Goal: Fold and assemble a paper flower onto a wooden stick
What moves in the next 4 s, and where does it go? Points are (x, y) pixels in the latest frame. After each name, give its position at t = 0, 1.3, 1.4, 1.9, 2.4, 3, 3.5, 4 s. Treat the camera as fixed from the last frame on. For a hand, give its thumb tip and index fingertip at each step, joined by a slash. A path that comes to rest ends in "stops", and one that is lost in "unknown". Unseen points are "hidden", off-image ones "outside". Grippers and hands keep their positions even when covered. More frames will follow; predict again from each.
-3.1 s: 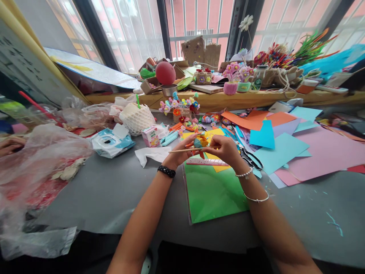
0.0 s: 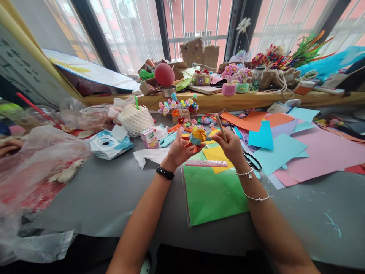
multicolored folded paper flower: (198, 137) (198, 143) (197, 145) (202, 144) (203, 148) (204, 149) (207, 156) (209, 160)
thin wooden stick: (221, 128) (198, 153) (196, 156) (204, 135) (203, 143) (202, 144) (208, 143) (214, 133)
left hand: (183, 130)/(200, 135) (199, 136)/(196, 145) (199, 136)/(196, 147) (208, 151)/(204, 139) (203, 144)/(202, 142) (206, 146)/(204, 142) (207, 150)/(204, 148) (207, 152)/(204, 150)
right hand: (212, 136)/(215, 140) (201, 149)/(197, 142) (201, 148)/(197, 142) (208, 141)/(206, 140) (203, 145)/(201, 140) (204, 144)/(208, 144) (204, 148)/(209, 147) (206, 147)/(211, 149)

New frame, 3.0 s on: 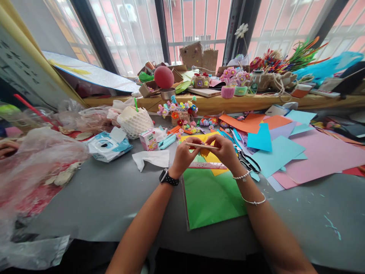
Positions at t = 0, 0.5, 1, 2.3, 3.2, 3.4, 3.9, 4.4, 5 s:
multicolored folded paper flower: (204, 151) (207, 158) (208, 162) (207, 163) (204, 155) (206, 150) stops
thin wooden stick: (202, 146) (207, 145) (214, 135) (199, 141) (197, 143) (204, 133) (201, 136) (196, 146) (200, 135)
left hand: (205, 148)/(203, 144) (206, 152)/(204, 150) (206, 154)/(204, 152) (205, 156)/(200, 154) (203, 147)/(200, 143) (207, 150)/(205, 144) (207, 152)/(205, 143) (206, 150)/(204, 149) (207, 150)/(206, 149)
right hand: (204, 146)/(207, 146) (204, 150)/(209, 149) (206, 149)/(210, 151) (205, 155)/(211, 153) (208, 149)/(211, 148) (211, 143)/(215, 143) (209, 143)/(207, 142) (208, 146)/(208, 145) (210, 146)/(210, 148)

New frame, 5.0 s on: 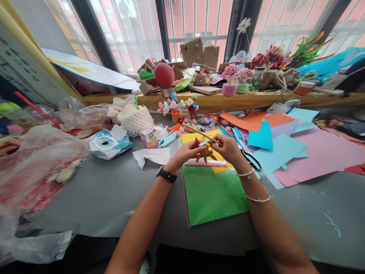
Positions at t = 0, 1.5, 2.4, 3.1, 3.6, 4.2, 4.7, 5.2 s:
multicolored folded paper flower: (205, 149) (205, 143) (201, 138) (204, 142) (204, 141) (198, 146) (193, 138) (200, 143)
thin wooden stick: (201, 133) (203, 131) (222, 125) (227, 126) (226, 123) (197, 141) (200, 130) (195, 148)
left hand: (207, 148)/(206, 146) (210, 151)/(208, 136) (205, 146)/(203, 128) (207, 149)/(206, 128) (206, 147)/(203, 132) (204, 142)/(203, 141) (202, 141)/(195, 137) (205, 150)/(201, 144)
right hand: (210, 144)/(211, 146) (213, 141)/(214, 144) (215, 140)/(207, 129) (216, 143)/(206, 133) (213, 134)/(215, 137) (205, 143)/(206, 144) (211, 138)/(204, 140) (207, 147)/(208, 148)

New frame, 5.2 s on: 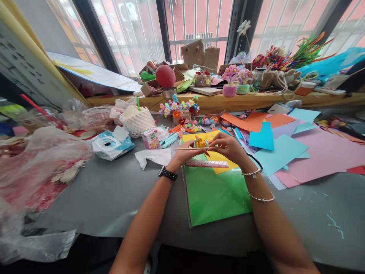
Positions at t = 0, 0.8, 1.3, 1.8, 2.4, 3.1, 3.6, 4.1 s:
multicolored folded paper flower: (201, 144) (202, 145) (200, 146) (202, 147) (204, 148) (204, 146) (205, 145) (212, 136)
thin wooden stick: (196, 148) (197, 149) (207, 145) (220, 149) (221, 146) (220, 149) (220, 149) (201, 135)
left hand: (206, 150)/(202, 145) (207, 152)/(202, 147) (200, 143)/(199, 138) (202, 149)/(204, 149) (203, 149)/(204, 150) (202, 149)/(202, 149) (204, 148)/(204, 149) (184, 131)/(182, 127)
right hand: (209, 148)/(209, 149) (208, 149)/(211, 150) (208, 144)/(211, 146) (204, 149)/(205, 150) (206, 147)/(206, 151) (204, 147)/(208, 150) (205, 148)/(206, 150) (212, 138)/(213, 141)

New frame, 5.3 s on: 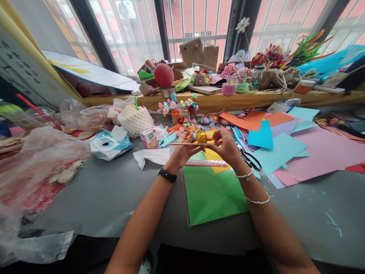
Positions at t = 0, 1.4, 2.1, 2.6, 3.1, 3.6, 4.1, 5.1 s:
right hand: (204, 144)/(214, 139) (204, 147)/(218, 148) (202, 144)/(216, 145) stops

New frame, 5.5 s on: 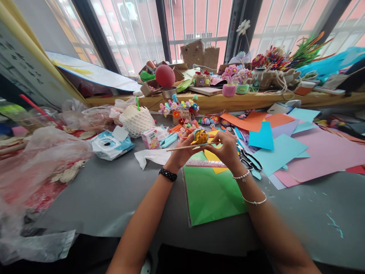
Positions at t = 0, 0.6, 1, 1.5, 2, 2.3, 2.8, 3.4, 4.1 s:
thin wooden stick: (190, 147) (198, 146) (202, 149) (209, 155) (210, 152) (216, 154) (213, 153) (197, 161) (195, 165)
left hand: (194, 134)/(198, 131) (197, 136)/(196, 131) (203, 147)/(198, 132) (205, 149)/(196, 122) (206, 151)/(205, 132) (207, 152)/(207, 134) (205, 148)/(205, 135) (204, 146)/(204, 135) (203, 144)/(202, 134)
right hand: (202, 144)/(214, 144) (203, 150)/(205, 133) stops

